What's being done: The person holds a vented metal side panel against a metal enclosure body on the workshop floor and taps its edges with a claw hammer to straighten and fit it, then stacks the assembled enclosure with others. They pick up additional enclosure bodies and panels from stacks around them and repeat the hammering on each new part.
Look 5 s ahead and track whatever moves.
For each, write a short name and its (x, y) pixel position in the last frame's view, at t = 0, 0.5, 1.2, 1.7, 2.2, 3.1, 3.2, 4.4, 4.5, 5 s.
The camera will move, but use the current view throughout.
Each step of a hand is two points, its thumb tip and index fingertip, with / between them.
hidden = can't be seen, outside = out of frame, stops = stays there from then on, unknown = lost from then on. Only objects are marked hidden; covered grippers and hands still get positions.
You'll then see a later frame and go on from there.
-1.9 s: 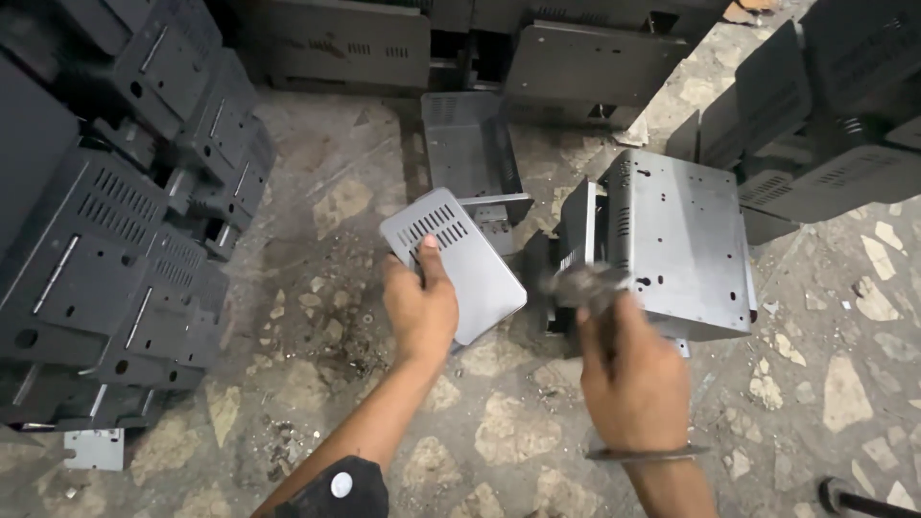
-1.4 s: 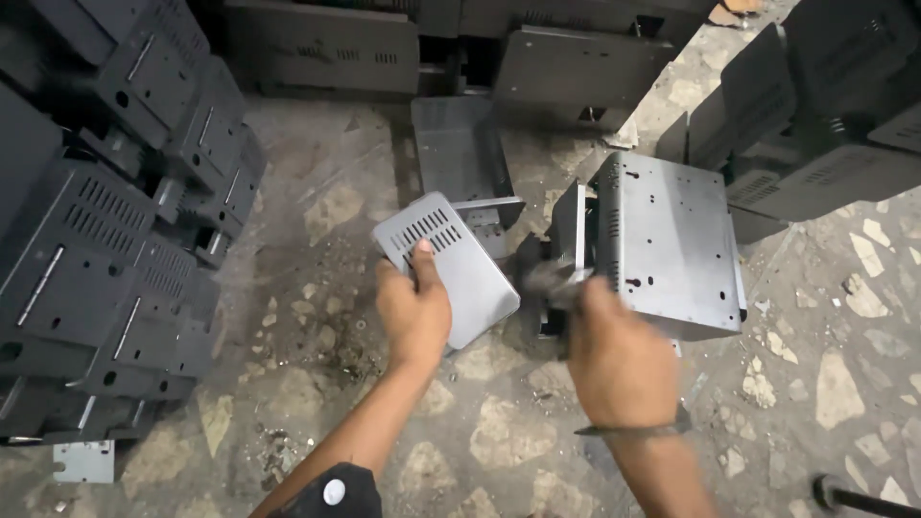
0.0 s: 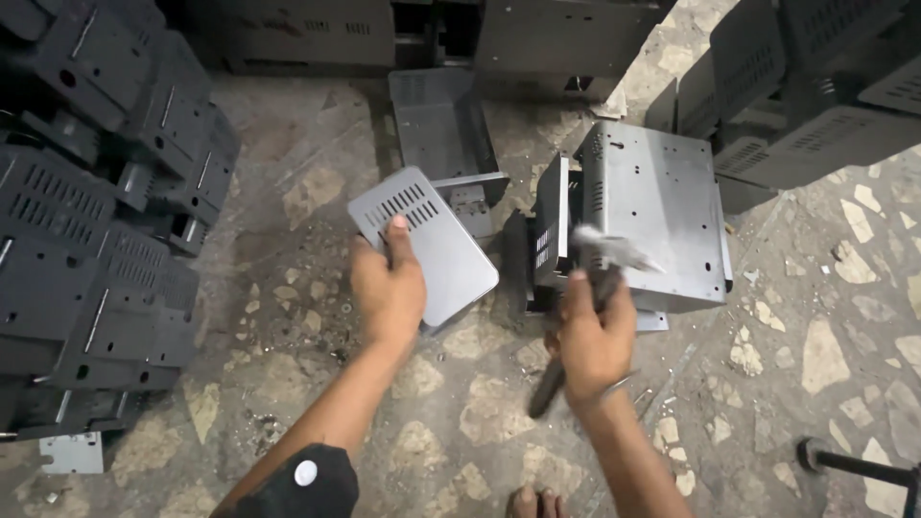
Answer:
metal hammer with dark handle: (597, 288) (543, 312) (556, 318) (538, 333) (627, 304) (557, 313) (599, 283) (528, 353) (555, 346) (606, 297)
gray vented metal enclosure: (424, 248) (422, 243) (421, 242) (432, 229) (452, 323) (398, 305) (401, 299) (393, 313) (399, 307) (397, 306)
left hand: (396, 217)/(392, 232) (393, 217)/(395, 225) (396, 218)/(396, 223) (444, 315)/(425, 284) (431, 238)/(440, 255) (387, 301)/(385, 279) (390, 303)/(397, 284) stops
right hand: (567, 279)/(569, 288) (518, 315)/(523, 327) (529, 307)/(531, 316) (515, 324)/(519, 340) (596, 295)/(595, 312) (535, 304)/(530, 320) (575, 281)/(573, 296) (514, 348)/(510, 347) (520, 345)/(523, 351) (572, 298)/(572, 295)

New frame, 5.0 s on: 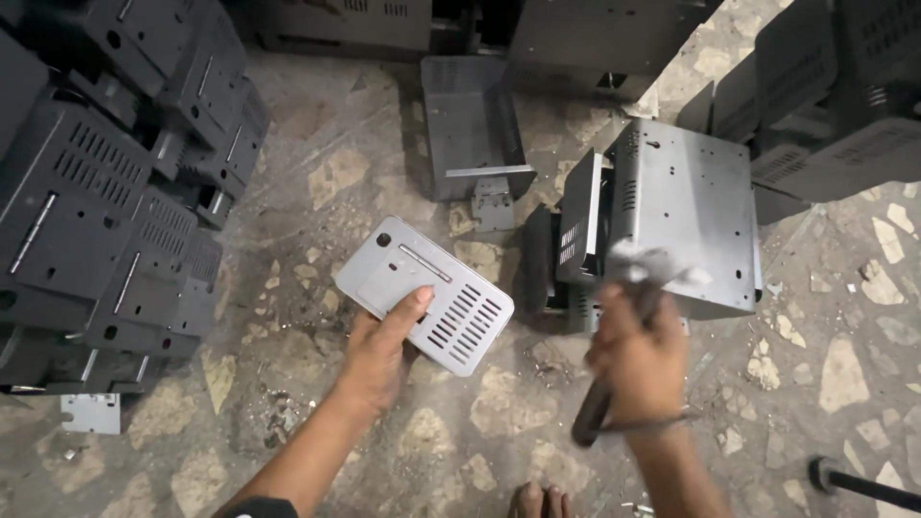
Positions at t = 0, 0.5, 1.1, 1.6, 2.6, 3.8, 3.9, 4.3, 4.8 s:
metal hammer with dark handle: (643, 299) (622, 276) (603, 243) (560, 241) (559, 258) (552, 389) (551, 392) (583, 397) (628, 347)
gray vented metal enclosure: (424, 295) (431, 299) (450, 312) (456, 317) (454, 318) (327, 293) stops
gray vented metal enclosure: (473, 125) (473, 125) (473, 125) (473, 125) (473, 125) (483, 117) (464, 166) (512, 155) (462, 310)
left hand: (422, 293)/(424, 272) (424, 294)/(431, 277) (440, 267)/(443, 259) (446, 265)/(445, 264) (445, 269)/(440, 261) (491, 214)/(480, 162) (483, 238)/(475, 211) (481, 132)/(476, 167) (418, 299)/(441, 337)
right hand: (607, 298)/(607, 295) (588, 286)/(585, 282) (578, 256)/(576, 252) (565, 247)/(572, 240) (544, 270)/(549, 267) (534, 405)/(541, 403) (535, 408)/(541, 406) (561, 406)/(561, 411) (603, 347)/(599, 354)

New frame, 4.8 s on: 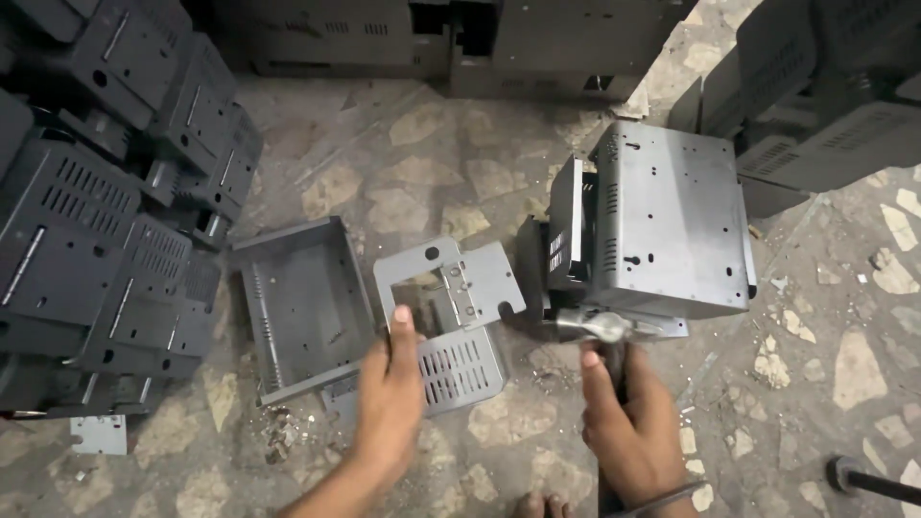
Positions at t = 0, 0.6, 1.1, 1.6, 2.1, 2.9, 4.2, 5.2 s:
metal hammer with dark handle: (613, 357) (521, 340) (594, 158) (540, 213) (544, 223) (673, 322) (617, 332) (612, 313)
gray vented metal enclosure: (439, 328) (483, 325) (494, 324) (490, 325) (484, 323) (468, 273) stops
left hand: (401, 316)/(428, 351) (417, 292)/(449, 295) (459, 280)/(466, 291) (459, 284)/(464, 301) (452, 282)/(456, 299) (449, 247)/(440, 257) (454, 246)/(444, 251) (452, 248)/(441, 258)
right hand: (587, 358)/(585, 365) (507, 356)/(528, 361) (594, 165)/(603, 158) (564, 215)/(563, 191) (558, 238)/(558, 202) (633, 334)/(662, 304) (583, 342)/(613, 316) (604, 327)/(630, 296)

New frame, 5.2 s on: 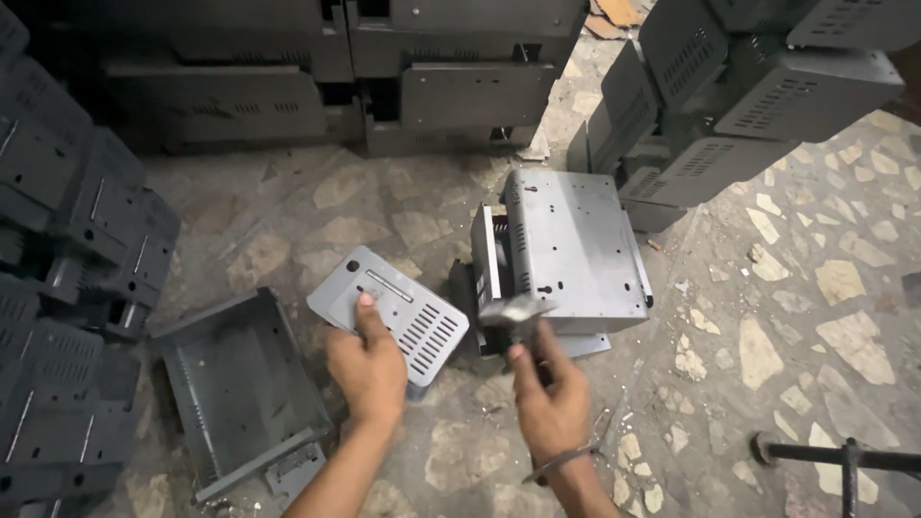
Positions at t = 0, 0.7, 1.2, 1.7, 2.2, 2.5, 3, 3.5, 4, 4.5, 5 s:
metal hammer with dark handle: (524, 334) (509, 331) (547, 327) (487, 373) (532, 344) (561, 312) (496, 343) (542, 332) (486, 354) (483, 331) (505, 323)
gray vented metal enclosure: (389, 317) (385, 307) (402, 324) (384, 361) (361, 334) (358, 333) (353, 337) (355, 330) (345, 333) (349, 334) (371, 338)
left hand: (365, 297)/(359, 307) (331, 317)/(363, 310) (434, 343)/(430, 344) (311, 318)/(368, 312) (384, 344)/(379, 324) (379, 341)/(376, 322) (376, 345)/(372, 325) (376, 341)/(372, 323) (372, 342)/(367, 323) (370, 343)/(371, 325) (389, 360)/(396, 342)
right hand: (517, 348)/(538, 316) (503, 352)/(516, 313) (531, 352)/(545, 313) (481, 393)/(490, 347) (518, 364)/(533, 328) (533, 336)/(551, 301) (495, 360)/(511, 321) (504, 359)/(523, 322) (482, 370)/(499, 333) (502, 344)/(503, 307) (500, 348)/(507, 312)

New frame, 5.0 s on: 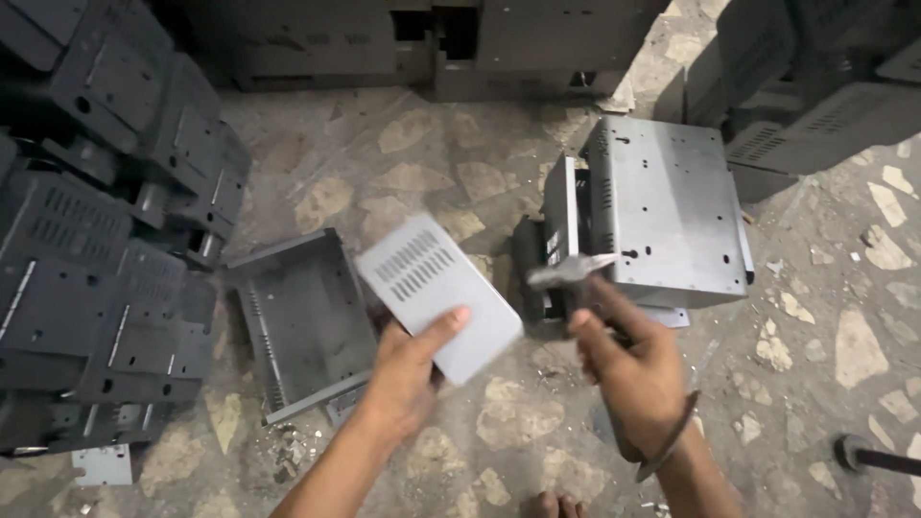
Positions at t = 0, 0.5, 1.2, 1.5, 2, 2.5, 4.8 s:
metal hammer with dark handle: (583, 294) (676, 203) (594, 262) (562, 274) (589, 312) (569, 331) (541, 411)
gray vented metal enclosure: (439, 296) (485, 337) (483, 334) (478, 333) (383, 276) (307, 320) (280, 148)
left hand: (458, 320)/(462, 303) (476, 336)/(470, 327) (474, 335)/(465, 325) (469, 333)/(463, 329) (302, 273)/(323, 271) (179, 339)/(197, 351) (423, 240)/(427, 237)
right hand: (577, 320)/(583, 281) (655, 221)/(664, 187) (587, 280)/(595, 248) (575, 289)/(586, 255) (581, 331)/(591, 299) (564, 350)/(572, 317) (546, 433)/(554, 402)

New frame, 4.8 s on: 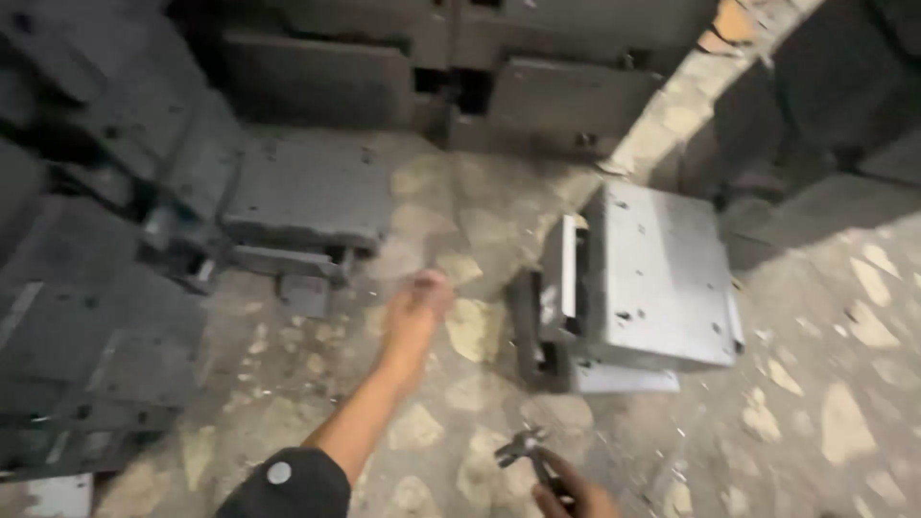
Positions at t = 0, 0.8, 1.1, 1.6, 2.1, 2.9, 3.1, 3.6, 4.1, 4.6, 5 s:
metal hammer with dark handle: (538, 465) (527, 490) (521, 488) (526, 480) (532, 484) (524, 408) (513, 416) (586, 386) (562, 421) (571, 422) (528, 425)
gray vented metal enclosure: (663, 273) (686, 282) (693, 284) (593, 399) (415, 300) (432, 336) (433, 332) (419, 319) stops
left hand: (436, 286)/(440, 283) (633, 263)/(592, 240) (662, 265)/(654, 277) (582, 402)/(563, 370) (463, 390)/(443, 370) (418, 221)/(419, 225) (457, 230)/(460, 229) (400, 299)/(419, 315) (399, 300)/(423, 312) (398, 299)/(412, 298) (399, 298)/(418, 308)
right hand: (542, 488)/(552, 456) outside/(536, 478) outside/(534, 477) (531, 509)/(540, 467) (531, 507)/(541, 469) (523, 429)/(527, 393) (510, 441)/(515, 396) (581, 398)/(590, 343) (548, 444)/(553, 474) (518, 440)/(526, 485) (484, 455)/(494, 479)

